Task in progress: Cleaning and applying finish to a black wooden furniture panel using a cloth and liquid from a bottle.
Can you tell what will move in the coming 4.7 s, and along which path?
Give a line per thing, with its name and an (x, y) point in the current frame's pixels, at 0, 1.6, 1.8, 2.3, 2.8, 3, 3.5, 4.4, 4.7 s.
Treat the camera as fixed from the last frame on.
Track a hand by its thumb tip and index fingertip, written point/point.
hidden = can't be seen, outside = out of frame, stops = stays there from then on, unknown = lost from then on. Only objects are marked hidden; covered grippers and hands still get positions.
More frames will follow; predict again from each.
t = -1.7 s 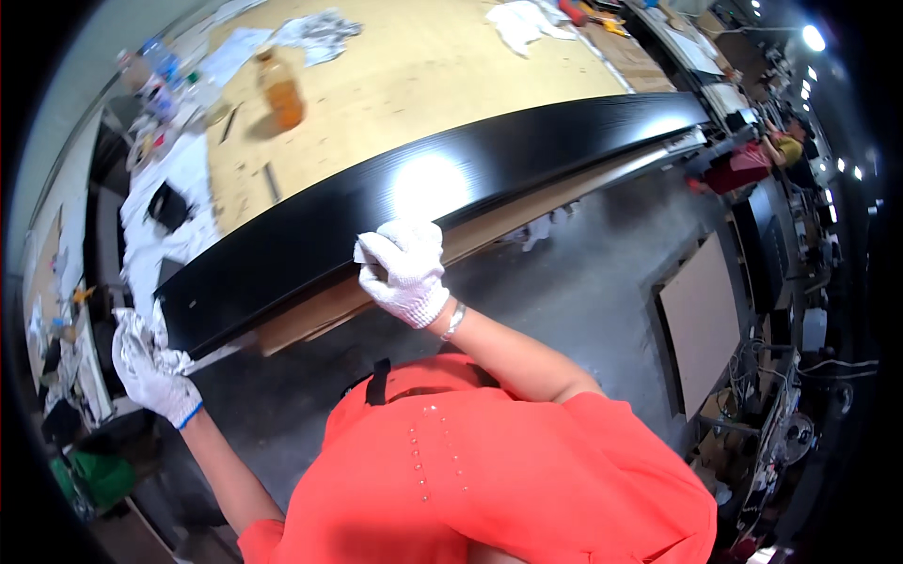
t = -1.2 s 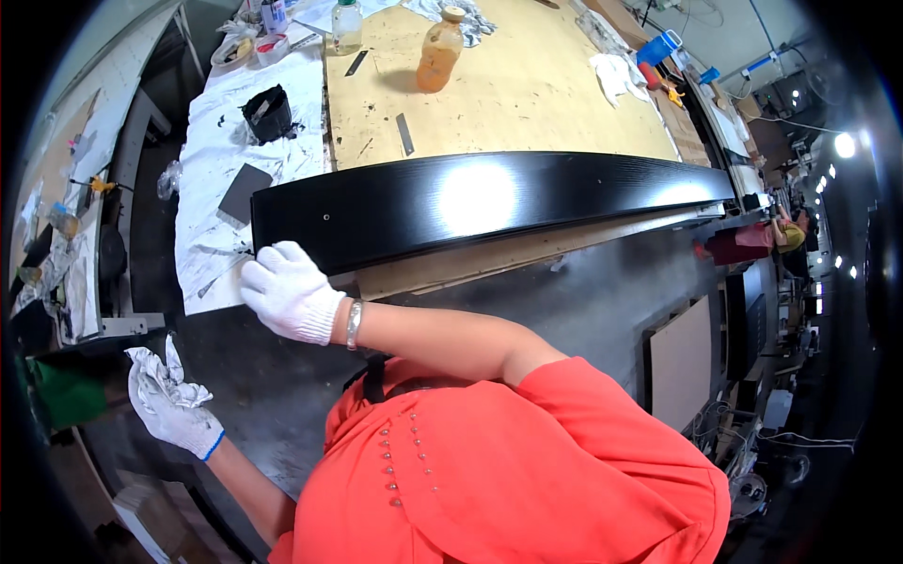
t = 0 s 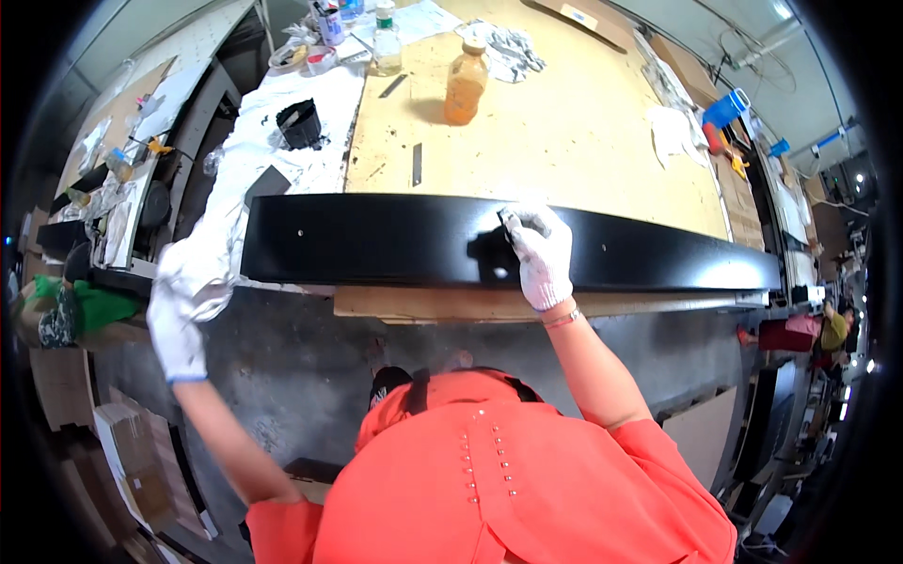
crumpled white wiping rag: (202, 279) (257, 276) (268, 218) (296, 215) (224, 243) (251, 246) (252, 196) (205, 273) (318, 239)
small black-stained applicator pad: (506, 221) (374, 197) (390, 192) (389, 187) (380, 185) (380, 187) (375, 191) (359, 180) (595, 185)
left hand: (166, 276)/(176, 252) (244, 210)/(256, 202) (261, 175)/(260, 173) (342, 233)/(343, 225) (241, 235)/(246, 226) (248, 246)/(253, 231) (257, 199)/(262, 188) (186, 241)/(196, 232) (321, 201)/(324, 178)
right hand: (508, 222)/(505, 218) (377, 205)/(375, 196) (387, 198)/(387, 195) (390, 193)/(386, 186) (389, 190)/(386, 186) (386, 197)/(380, 189) (379, 202)/(376, 197) (373, 192)/(367, 184) (597, 192)/(589, 179)

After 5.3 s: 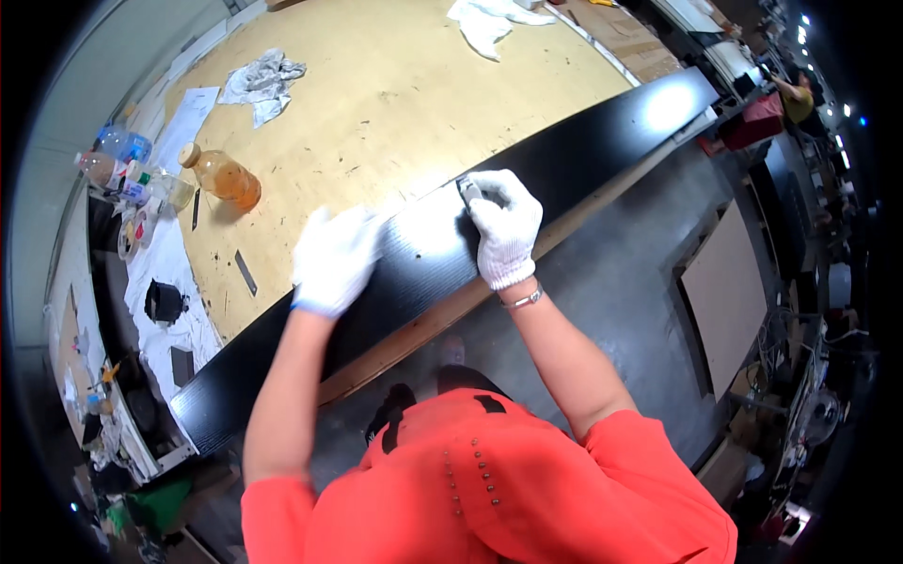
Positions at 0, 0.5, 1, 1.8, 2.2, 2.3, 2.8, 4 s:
crumpled white wiping rag: (364, 233) (248, 315) (284, 308) (318, 280) (239, 336) (192, 372) (190, 357) (241, 341)
left hand: (371, 225)/(367, 233) (256, 301)/(256, 302) (293, 300)/(298, 277) (327, 266)/(327, 264) (249, 334)/(244, 324) (206, 366)/(206, 358) (199, 353)/(202, 345) (245, 323)/(249, 321)
right hand: (461, 191)/(465, 185) (463, 193)/(465, 185) (465, 192)/(464, 182) (456, 202)/(455, 192) (475, 208)/(469, 192) (470, 208)/(463, 192) (470, 203)/(461, 186) (464, 200)/(463, 196)

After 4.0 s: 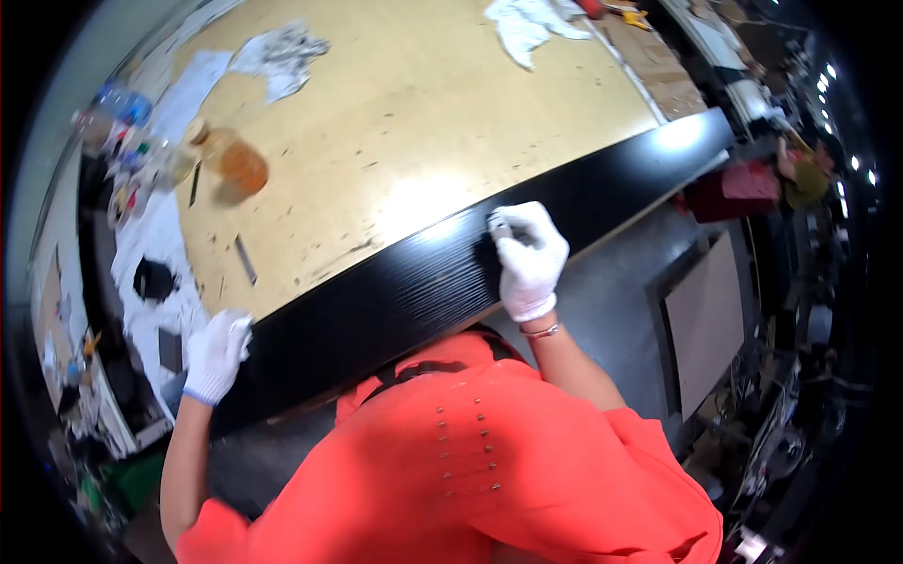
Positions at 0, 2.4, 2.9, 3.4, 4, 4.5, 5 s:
crumpled white wiping rag: (243, 336) (441, 188) (434, 208) (354, 264) (182, 347) (344, 217) hidden
small black-stained applicator pad: (498, 226) (672, 141) (677, 152) (670, 147) (643, 154) (621, 130) hidden
left hand: (248, 318)/(251, 314) (453, 165)/(451, 172) (440, 206)/(428, 204) (339, 217)/(325, 205) (197, 343)/(192, 328) (330, 178)/(323, 188) (537, 57)/(531, 52)
right hand: (493, 227)/(493, 223) (670, 146)/(675, 142) (677, 154)/(677, 142) (675, 145)/(672, 130) (650, 144)/(644, 133) (619, 139)/(617, 132) (594, 131)/(596, 124)

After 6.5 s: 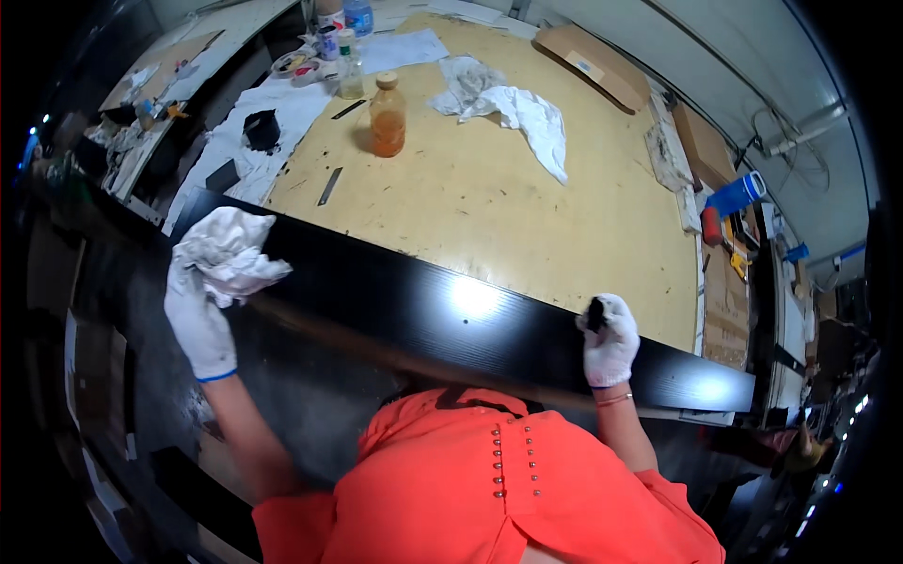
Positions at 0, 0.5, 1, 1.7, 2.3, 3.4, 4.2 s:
crumpled white wiping rag: (233, 254) (177, 234) (229, 255) (363, 298) (229, 242) (392, 326) (503, 323)
small black-stained applicator pad: (594, 314) (552, 311) (575, 296) (525, 272) (525, 298) (512, 288) (555, 296)
left hand: (212, 249)/(228, 232) (199, 242)/(202, 233) (290, 249)/(286, 248) (421, 316)/(394, 299) (215, 250)/(221, 226) (439, 361)/(439, 351) (507, 313)/(511, 288)
right hand: (609, 318)/(601, 303) (564, 311)/(557, 304) (591, 288)/(581, 279) (534, 263)/(518, 257) (532, 300)/(526, 292) (521, 283)/(514, 272) (556, 322)/(559, 286)

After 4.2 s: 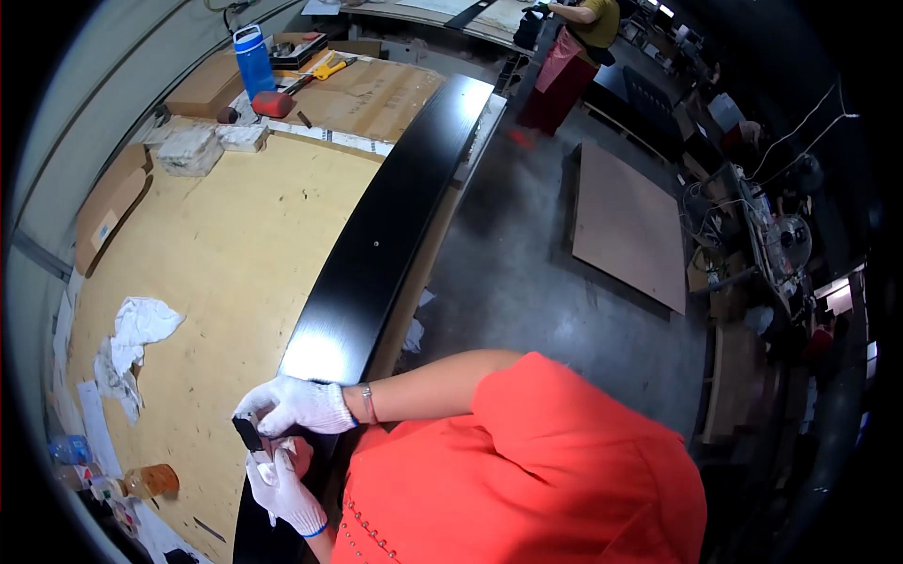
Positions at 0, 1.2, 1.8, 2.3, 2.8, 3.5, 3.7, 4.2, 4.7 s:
long black wooden panel: (332, 331) (332, 331) (332, 331) (332, 331) (332, 331) (332, 331) (332, 331) (335, 356) (322, 381)
crumpled white wiping rag: (289, 454) (337, 400) (397, 102) (452, 94) (410, 121) (341, 264) (337, 320) (319, 426) (330, 504)
small black-stained applicator pad: (248, 433) (340, 320) (406, 170) (392, 182) (401, 179) (323, 215) (310, 218) (271, 407) (308, 485)
left hand: (278, 453)/(258, 442) (334, 385)/(329, 376) (406, 105)/(403, 95) (460, 92)/(463, 92) (415, 125)/(424, 122) (338, 235)/(311, 235) (333, 285)/(293, 290) (303, 418)/(274, 413) (324, 496)/(289, 499)
right hand: (272, 434)/(241, 421) (358, 317)/(335, 298) (410, 178)/(398, 176) (397, 185)/(392, 190) (399, 179)/(396, 183) (346, 198)/(315, 195) (327, 224)/(296, 211) (368, 362)/(298, 332) (383, 324)/(318, 325)

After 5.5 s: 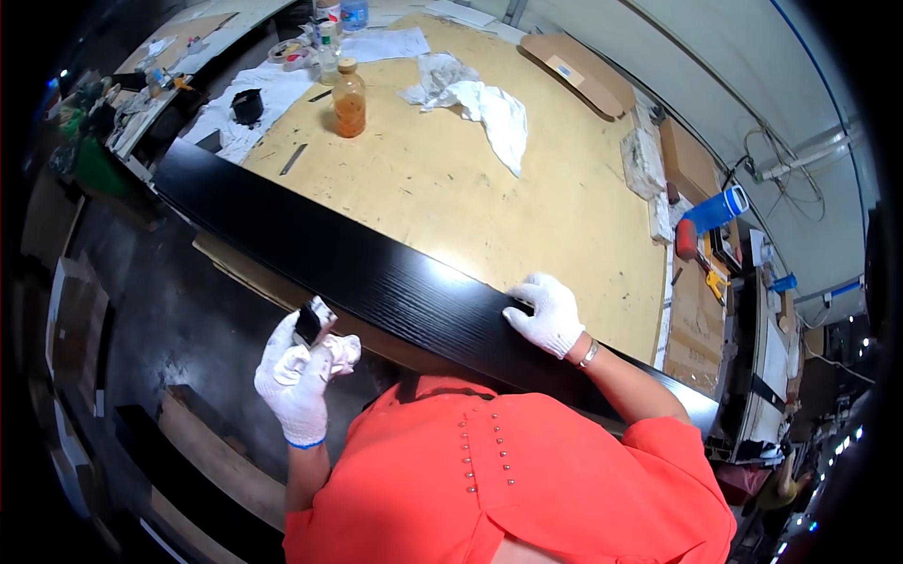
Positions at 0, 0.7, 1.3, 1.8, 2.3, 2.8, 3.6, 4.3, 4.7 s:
long black wooden panel: (437, 310) (398, 335) stops
crumpled white wiping rag: (327, 355) (401, 314) (253, 265) (220, 215) (329, 195) stops
small black-stained applicator pad: (313, 323) (539, 300) (539, 311) (542, 311) (486, 294) (499, 305) (424, 248) (424, 238) (437, 242)
flat gray metal blade: (292, 159) (292, 159) (292, 159) (292, 159) (292, 159) (283, 156) (235, 154) (182, 156) hidden
left hand: (323, 344)/(302, 310) (465, 331)/(464, 315) (343, 258)/(334, 260) (257, 207)/(259, 206) (313, 150)/(307, 145) (279, 161)/(276, 141) (226, 192)/(226, 193) (196, 168)/(195, 178) (175, 166)/(174, 171)
right hand: (504, 312)/(512, 307) (530, 310)/(528, 305) (523, 321)/(525, 319) (531, 322)/(531, 315) (471, 304)/(478, 309) (480, 311)/(486, 313) (408, 260)/(420, 268) (409, 251)/(420, 260) (426, 254)/(432, 258)

